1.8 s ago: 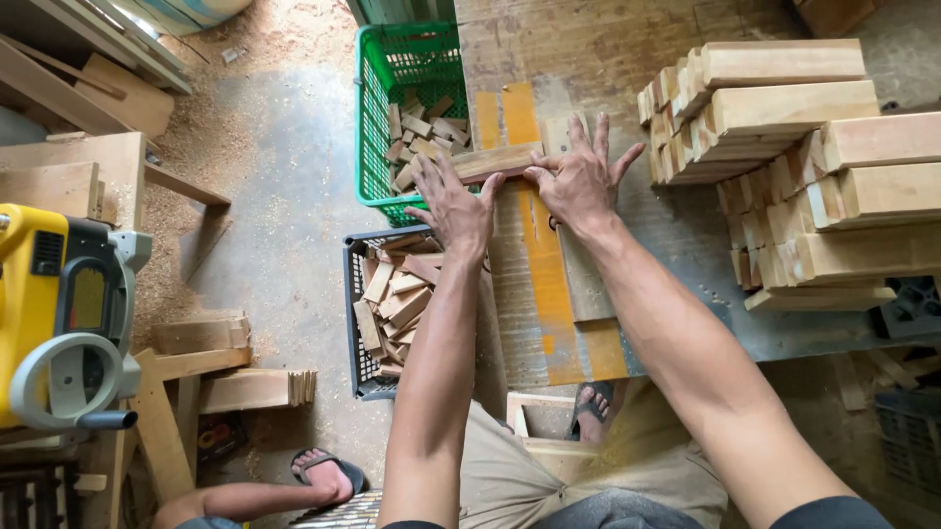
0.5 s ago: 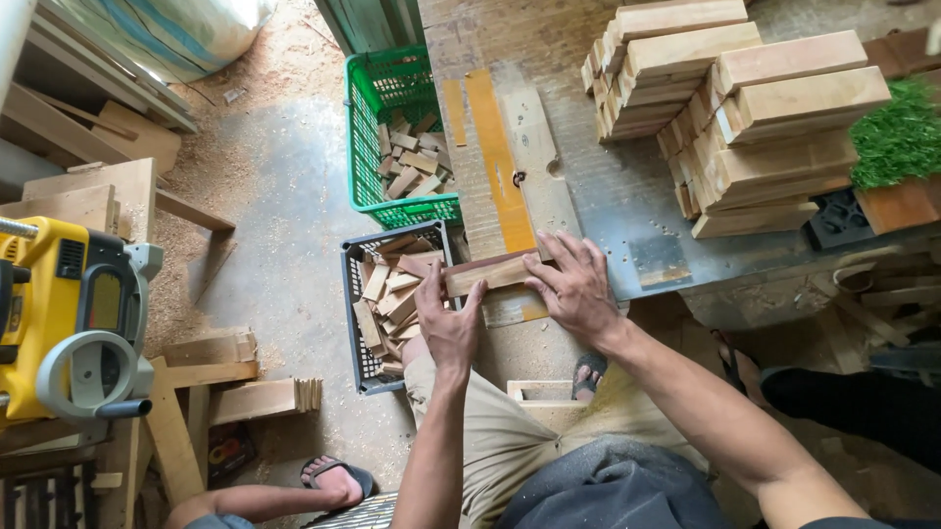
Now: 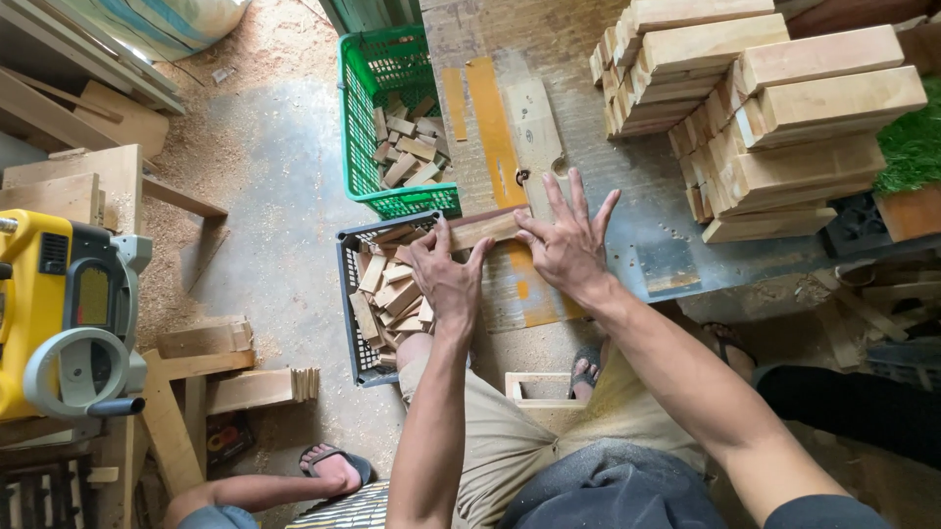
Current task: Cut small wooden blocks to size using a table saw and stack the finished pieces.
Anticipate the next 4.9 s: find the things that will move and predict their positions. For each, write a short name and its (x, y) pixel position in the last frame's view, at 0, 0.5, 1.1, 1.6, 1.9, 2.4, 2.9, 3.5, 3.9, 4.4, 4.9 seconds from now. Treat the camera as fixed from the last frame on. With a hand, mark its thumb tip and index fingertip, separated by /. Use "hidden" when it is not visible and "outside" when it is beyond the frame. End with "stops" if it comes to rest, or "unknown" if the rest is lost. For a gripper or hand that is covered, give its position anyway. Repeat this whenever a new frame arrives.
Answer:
small wooden block: (487, 229) (476, 179) (473, 138) (487, 139) (509, 142) (490, 168) hidden hidden hidden hidden hidden
small wooden block: (767, 225) (767, 225) (767, 225) (767, 225) (767, 225) (767, 225) (767, 225) (740, 259) (693, 297) (510, 271) (495, 259)
left hand: (490, 240)/(442, 219) (481, 191)/(437, 172) (473, 145)/(442, 142) (472, 136)/(443, 131) (449, 137)/(452, 140) (442, 169)/(438, 165) (472, 160)/(454, 148) (718, 302)/(673, 251) (666, 318)/(633, 283) (480, 294)/(452, 278) (468, 270)/(439, 253)
right hand: (515, 231)/(519, 219) (506, 181)/(506, 170) (500, 140)/(499, 128) (513, 147)/(505, 131) (564, 116)/(557, 102) (583, 141)/(578, 104) (638, 240)/(632, 217) (758, 276)/(797, 244) (724, 314)/(749, 294) (551, 275)/(554, 254) (528, 263)/(533, 249)

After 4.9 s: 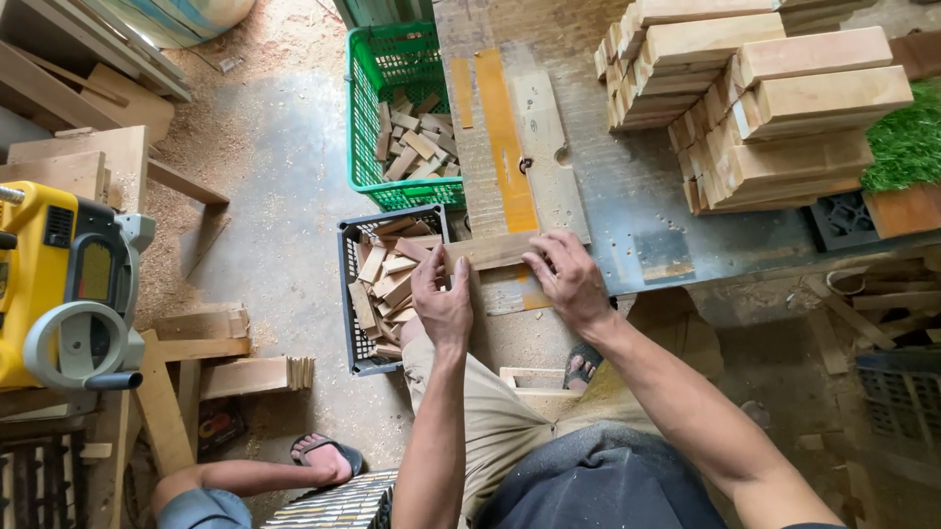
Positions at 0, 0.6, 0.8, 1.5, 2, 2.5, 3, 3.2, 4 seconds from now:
small wooden block: (491, 251) (493, 213) (490, 197) (488, 137) (508, 111) (507, 224) (511, 270) (512, 269) (489, 185)
left hand: (464, 262)/(436, 244) (498, 230)/(447, 212) (497, 212)/(447, 195) (493, 148)/(445, 135) (490, 132)/(476, 108) (528, 228)/(506, 231) (507, 285)/(458, 269) (525, 286)/(461, 275) (501, 198)/(444, 194)
right hand: (524, 257)/(530, 243) (525, 218)/(533, 215) (524, 205)/(528, 197) (520, 144)/(519, 138) (523, 125)/(522, 112) (524, 285)/(536, 247) (554, 283)/(550, 268) (544, 279)/(549, 266) (521, 195)/(522, 180)

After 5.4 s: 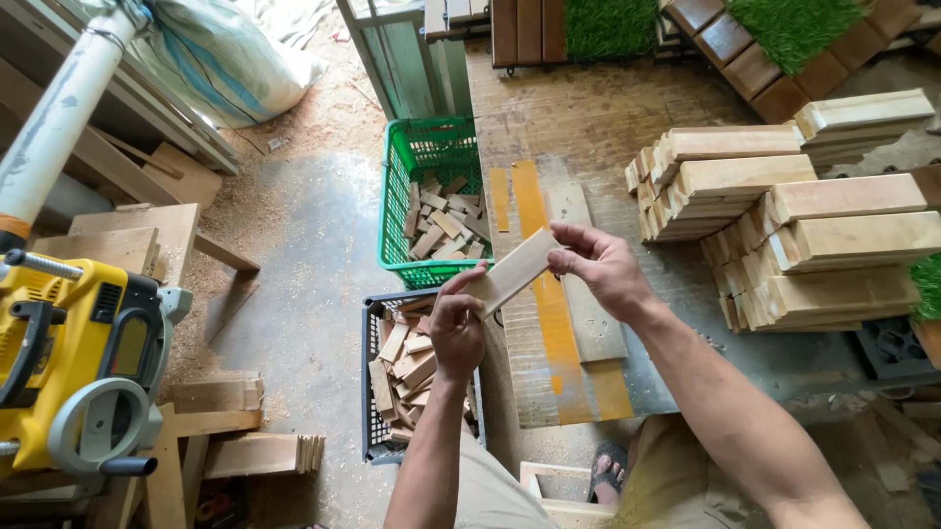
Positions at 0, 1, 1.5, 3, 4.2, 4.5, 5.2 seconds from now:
small wooden block: (845, 289) (845, 289) (845, 289) (515, 308) (511, 214) (520, 214) (523, 307)
left hand: (479, 296)/(481, 309) (537, 251)/(523, 229) (760, 354)/(727, 289) (515, 324)/(476, 305) (505, 229)/(475, 213) (504, 233)/(497, 193) (499, 298)/(461, 290)
right hand: (545, 256)/(550, 228) (678, 349)/(679, 324) (828, 329)/(851, 299) (541, 317)/(546, 304) (536, 221)/(533, 209) (538, 226)/(541, 202) (552, 327)/(552, 291)

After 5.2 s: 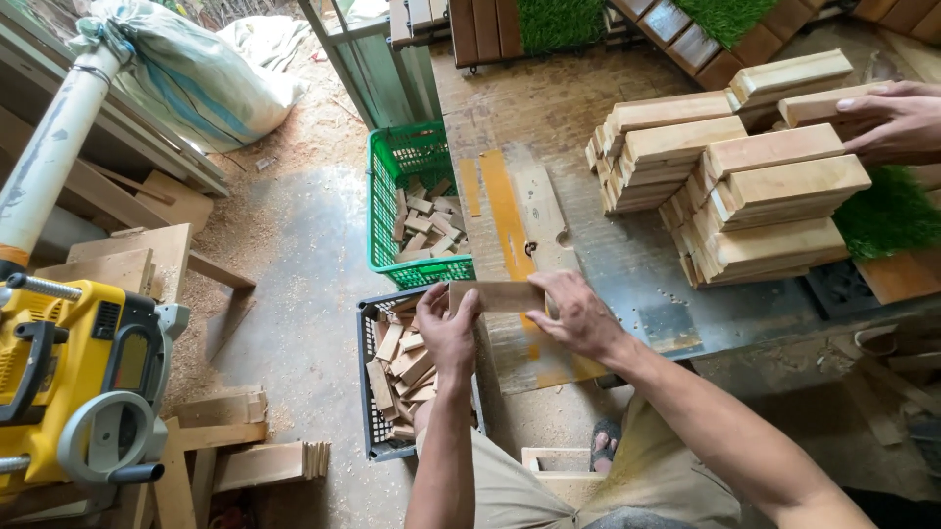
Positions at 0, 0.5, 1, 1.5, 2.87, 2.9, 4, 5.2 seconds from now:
small wooden block: (497, 297) (490, 322) (484, 273) (475, 235) (511, 223) (514, 229) hidden hidden
small wooden block: (779, 245) (779, 245) (779, 245) (779, 245) (779, 245) (779, 245) (779, 245) (506, 333)
left hand: (473, 290)/(438, 287) (494, 334)/(445, 313) (487, 282)/(438, 269) (480, 243)/(434, 233) (482, 263)/(455, 219) (488, 272)/(461, 226) (560, 276)/(550, 260) (475, 329)/(458, 324)
right hand: (530, 315)/(527, 280) (523, 325)/(527, 308) (512, 275)/(516, 264) (505, 239)/(503, 224) (550, 220)/(557, 183) (553, 225)/(559, 189) (741, 336)/(744, 325) (536, 336)/(541, 311)

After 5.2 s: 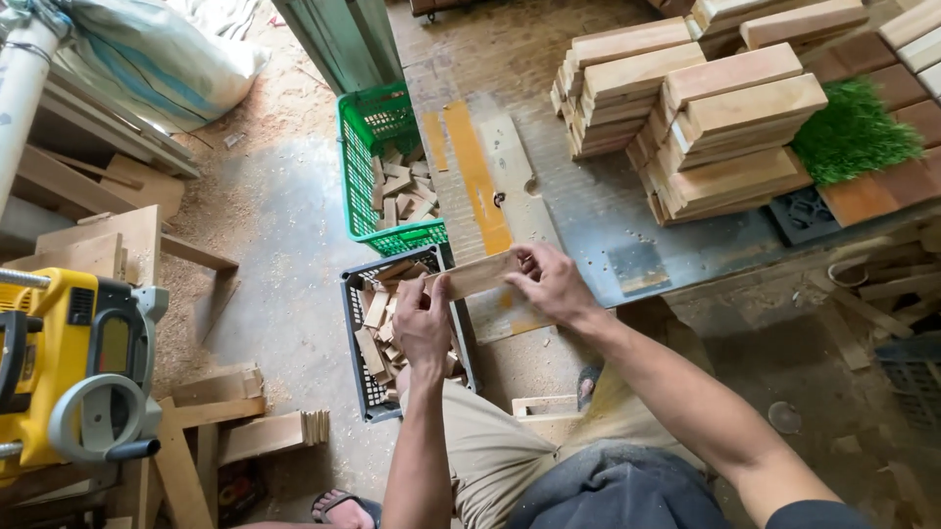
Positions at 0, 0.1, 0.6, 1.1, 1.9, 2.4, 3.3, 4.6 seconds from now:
small wooden block: (478, 275) (482, 280) (474, 272) (461, 215) (456, 170) (466, 183) (480, 282) (464, 207)
left hand: (447, 274)/(431, 272) (448, 279)/(436, 286) (480, 271)/(425, 270) (468, 206)/(412, 217) (458, 161)/(404, 164) (471, 190)/(456, 182) (496, 298)/(470, 276) (464, 216)/(453, 204)
right hand: (509, 277)/(513, 252) (504, 291)/(506, 269) (502, 271)/(508, 256) (490, 210)/(497, 200) (490, 167)/(486, 157) (490, 161)/(493, 142) (511, 295)/(497, 273) (488, 202)/(490, 198)

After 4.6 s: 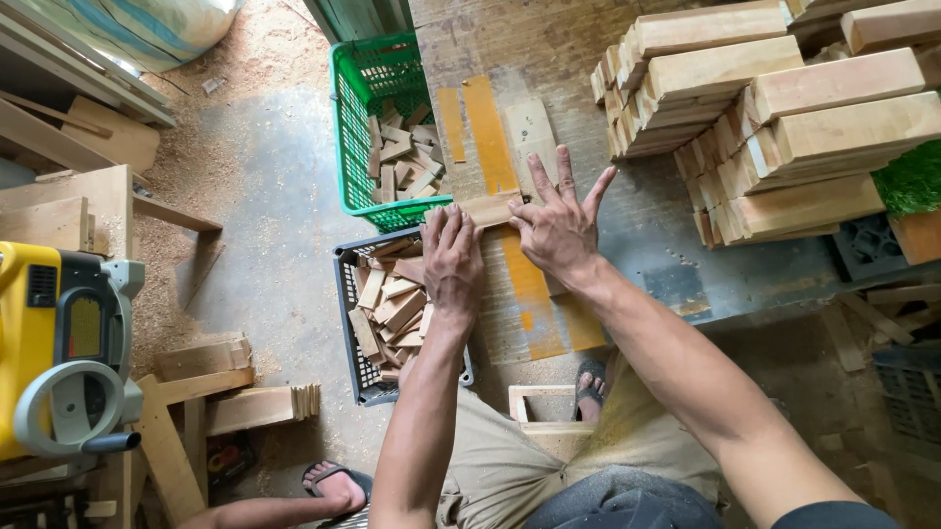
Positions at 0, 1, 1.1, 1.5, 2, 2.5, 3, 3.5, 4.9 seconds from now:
small wooden block: (479, 212) (474, 150) (477, 156) (496, 210) (421, 218) hidden hidden hidden hidden
small wooden block: (812, 204) (812, 204) (812, 204) (812, 204) (812, 204) (812, 204) (809, 260) (745, 302) (506, 298)
left hand: (481, 229)/(469, 212) (476, 172)/(455, 159) (478, 175)/(461, 162) (463, 201)/(469, 213) (384, 226)/(405, 238) (511, 255)/(488, 232) (748, 295)/(732, 237) (662, 307)/(658, 278) (514, 305)/(481, 297)
right hand: (510, 215)/(511, 209) (506, 163)/(502, 146) (504, 178)/(500, 150) (550, 179)/(534, 164) (572, 256)/(551, 234) (739, 325)/(736, 304) (809, 253)/(830, 242) (763, 302)/(793, 279) (535, 302)/(546, 285)

